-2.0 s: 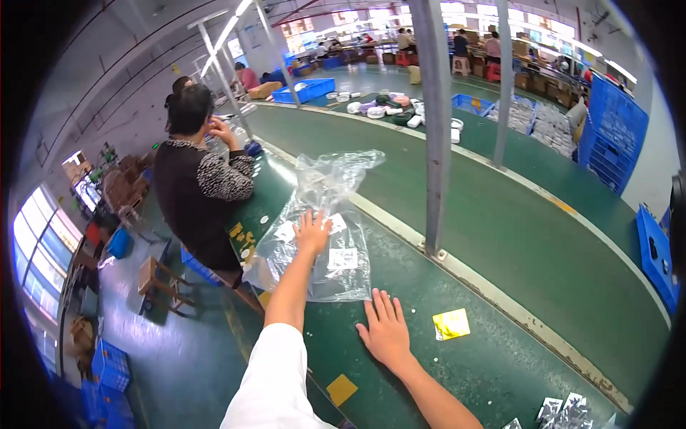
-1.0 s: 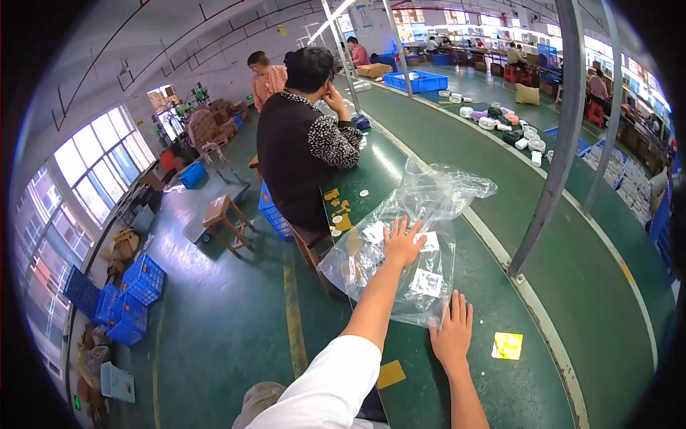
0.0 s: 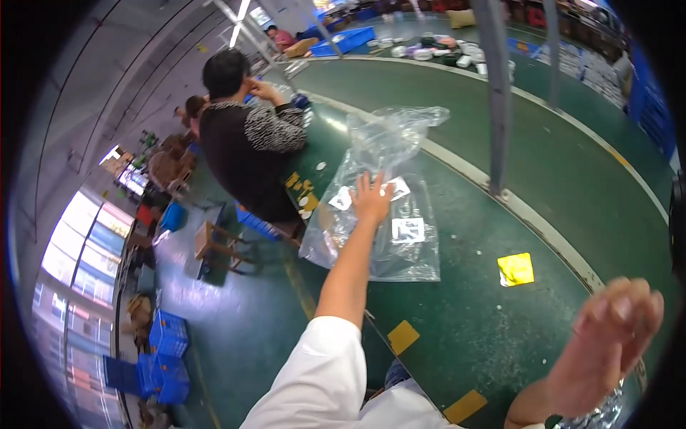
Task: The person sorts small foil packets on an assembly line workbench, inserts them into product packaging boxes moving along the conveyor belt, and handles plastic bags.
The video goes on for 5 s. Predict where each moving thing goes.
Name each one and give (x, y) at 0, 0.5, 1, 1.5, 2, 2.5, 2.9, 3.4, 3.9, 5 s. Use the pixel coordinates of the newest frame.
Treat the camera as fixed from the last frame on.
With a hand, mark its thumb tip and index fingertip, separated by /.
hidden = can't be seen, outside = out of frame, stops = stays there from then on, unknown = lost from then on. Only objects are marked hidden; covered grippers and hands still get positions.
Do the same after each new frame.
left hand: (404, 181)/(392, 166) (399, 176)/(385, 163) (391, 179)/(378, 167) (400, 176)/(386, 163) unknown

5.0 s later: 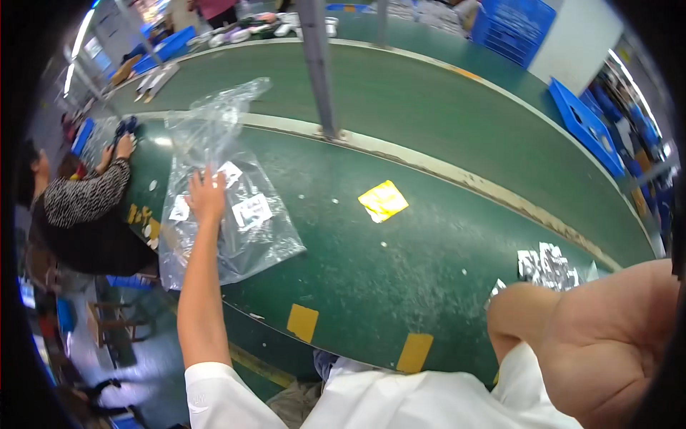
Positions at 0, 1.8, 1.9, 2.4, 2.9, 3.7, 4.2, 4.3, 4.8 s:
left hand: (240, 186)/(225, 174) (219, 181)/(202, 170) (215, 186)/(199, 175) (223, 196)/(211, 183) (211, 195)/(197, 187) (209, 188)/(194, 179) (203, 166)/(206, 154) unknown
right hand: outside/(593, 380) (577, 346)/(603, 296) (579, 351)/(608, 301) (580, 354)/(597, 329) (593, 361)/(619, 335) (593, 327)/(608, 300) (619, 336)/(635, 317) (600, 285)/(617, 266) (634, 341)/(661, 294)

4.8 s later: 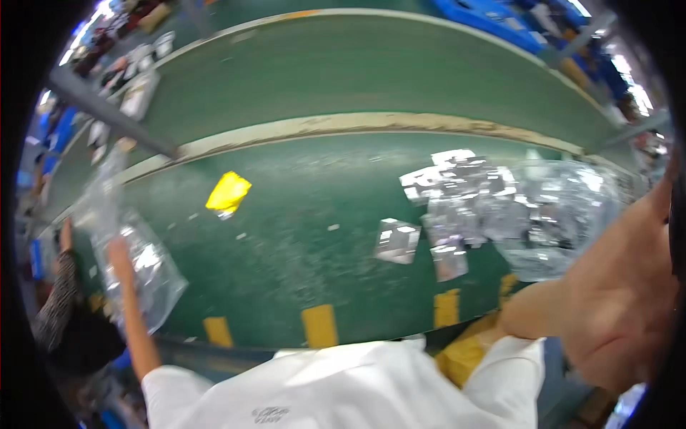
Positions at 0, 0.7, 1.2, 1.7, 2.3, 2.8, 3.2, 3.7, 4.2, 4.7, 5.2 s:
clear plastic bag with labels: (131, 257) (131, 257) (131, 257) (114, 245) (88, 223) (131, 264) (157, 161) (180, 122) (191, 129) (223, 229) (190, 245)
silver foil packet: (397, 241) (397, 241) (352, 246) (335, 248) (348, 205) (163, 116) hidden hidden hidden hidden hidden
silver foil packet: hidden (353, 197) (353, 197) (353, 197) (391, 184) (268, 156) (262, 105) (280, 99) (310, 90) (363, 79) (363, 79)
open white product box: (137, 99) (137, 99) (137, 99) (137, 99) (137, 99) (137, 99) (286, 58) (316, 50) (307, 48) (364, 45) (364, 45)
open white product box: (100, 134) (100, 134) (100, 134) (100, 134) (100, 134) (100, 134) (178, 81) (217, 64) (247, 61) (317, 40) (317, 40)
bunch of silver foil packets: hidden (437, 192) (437, 192) (437, 192) (437, 192) (437, 192) (437, 192) (437, 192) (437, 192) (412, 210) (364, 213)
left hand: (91, 265)/(86, 254) (87, 267)/(79, 261) (84, 260)/(71, 255) unknown
right hand: (578, 289)/(620, 177) (423, 235)/(473, 167) (354, 242)/(362, 191) (334, 270)/(320, 233) (358, 207)/(361, 188) (305, 176)/(305, 168) (258, 109)/(262, 105) (303, 81)/(312, 51) (309, 92)/(318, 56) (380, 201)/(388, 167) (361, 199)/(359, 172)

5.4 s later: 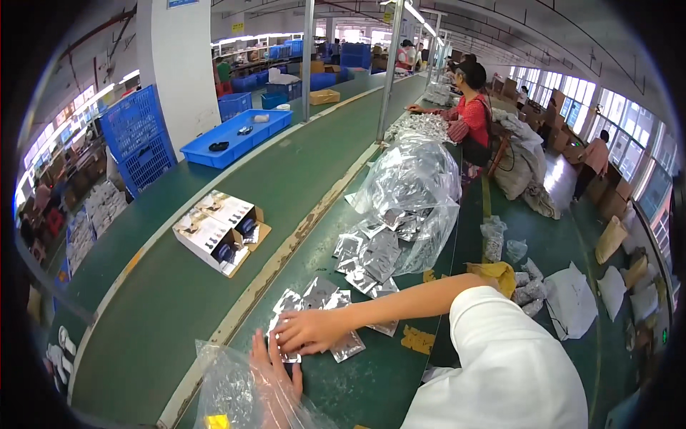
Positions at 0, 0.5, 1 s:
right hand: (303, 340)/(281, 332) (306, 348)/(285, 345) (305, 348)/(286, 345)

